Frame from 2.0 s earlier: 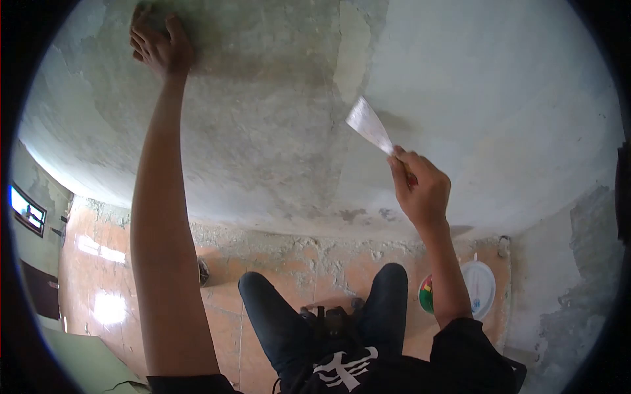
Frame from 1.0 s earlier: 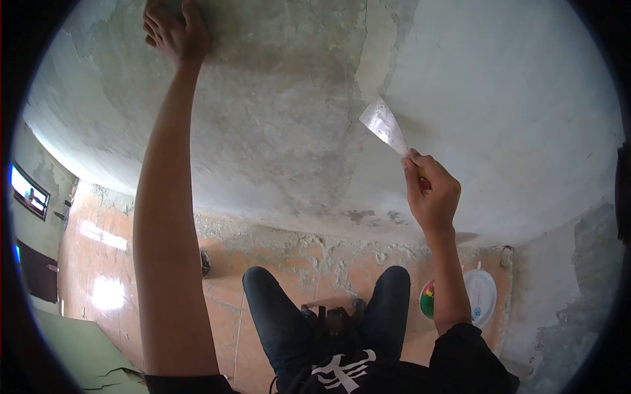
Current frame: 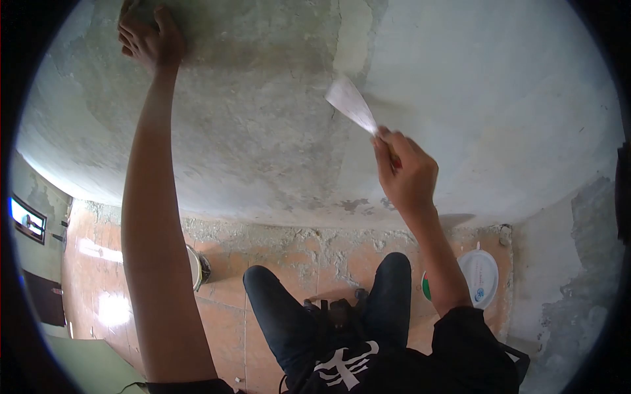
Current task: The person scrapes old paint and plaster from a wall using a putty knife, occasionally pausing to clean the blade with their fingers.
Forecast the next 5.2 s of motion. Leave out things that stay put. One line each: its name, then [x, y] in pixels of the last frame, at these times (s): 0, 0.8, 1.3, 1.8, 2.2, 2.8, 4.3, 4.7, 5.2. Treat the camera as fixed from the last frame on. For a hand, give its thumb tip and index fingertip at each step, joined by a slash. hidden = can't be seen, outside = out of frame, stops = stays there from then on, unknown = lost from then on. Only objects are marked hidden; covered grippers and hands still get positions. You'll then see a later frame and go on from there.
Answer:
metal putty knife with yellow handle: [367, 121] [377, 132] [372, 132] [370, 130] [375, 130] [373, 127] [373, 137] [368, 131] [370, 131]

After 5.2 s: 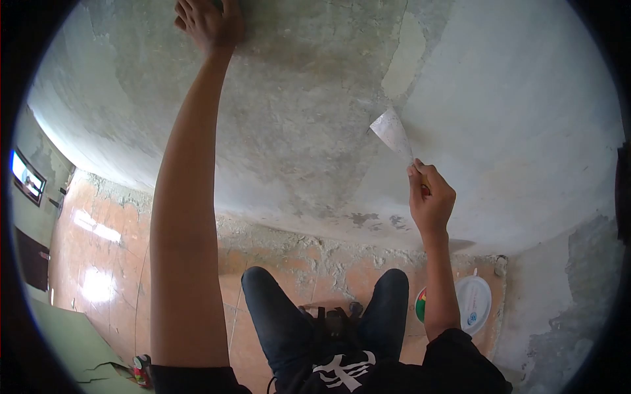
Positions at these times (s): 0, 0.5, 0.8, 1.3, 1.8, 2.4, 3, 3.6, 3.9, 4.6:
metal putty knife with yellow handle: [404, 149] [403, 149] [406, 144] [406, 146] [407, 144] [425, 140] [423, 135] [425, 121] [428, 107] [454, 78]
right hand: [409, 167]/[413, 165] [410, 166]/[412, 163] [412, 162]/[416, 160] [414, 165]/[417, 166] [419, 167]/[422, 170] [428, 156]/[431, 158] [432, 154]/[436, 154] [436, 141]/[439, 137] [442, 131]/[447, 128] [476, 97]/[479, 97]

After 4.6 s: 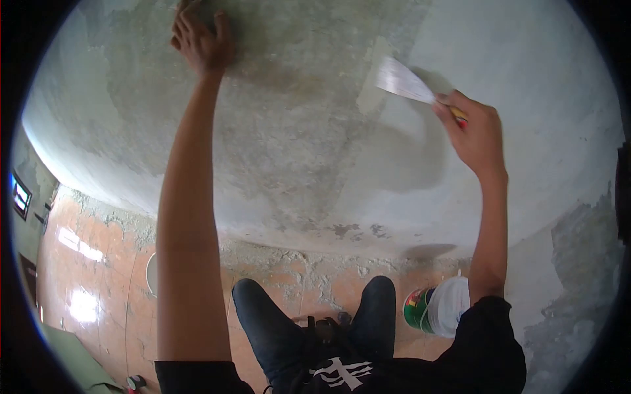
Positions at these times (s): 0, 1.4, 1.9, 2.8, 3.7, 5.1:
metal putty knife with yellow handle: [422, 93] [435, 48] [446, 56] [456, 64] [416, 17] [389, 26]
left hand: [222, 10]/outside [221, 11]/outside [220, 11]/outside [220, 12]/outside [317, 4]/outside [315, 2]/outside
right hand: [442, 108]/[445, 107] [454, 61]/[458, 59] [460, 68]/[465, 66] [476, 81]/[480, 76] outside outside

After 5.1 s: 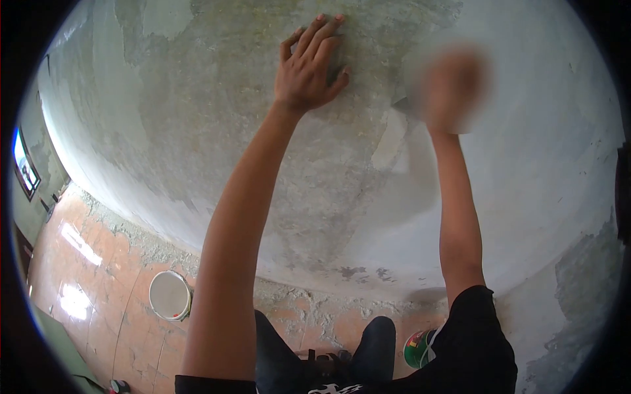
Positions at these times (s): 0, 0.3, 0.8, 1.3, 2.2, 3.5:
metal putty knife with yellow handle: [405, 102] [416, 96] [427, 92] [432, 92] [443, 104] [484, 100]
right hand: [465, 47]/[456, 54] [474, 48]/[463, 56] [466, 50]/[454, 57] [484, 58]/[470, 60] [483, 70]/[473, 74] [495, 86]/[478, 85]

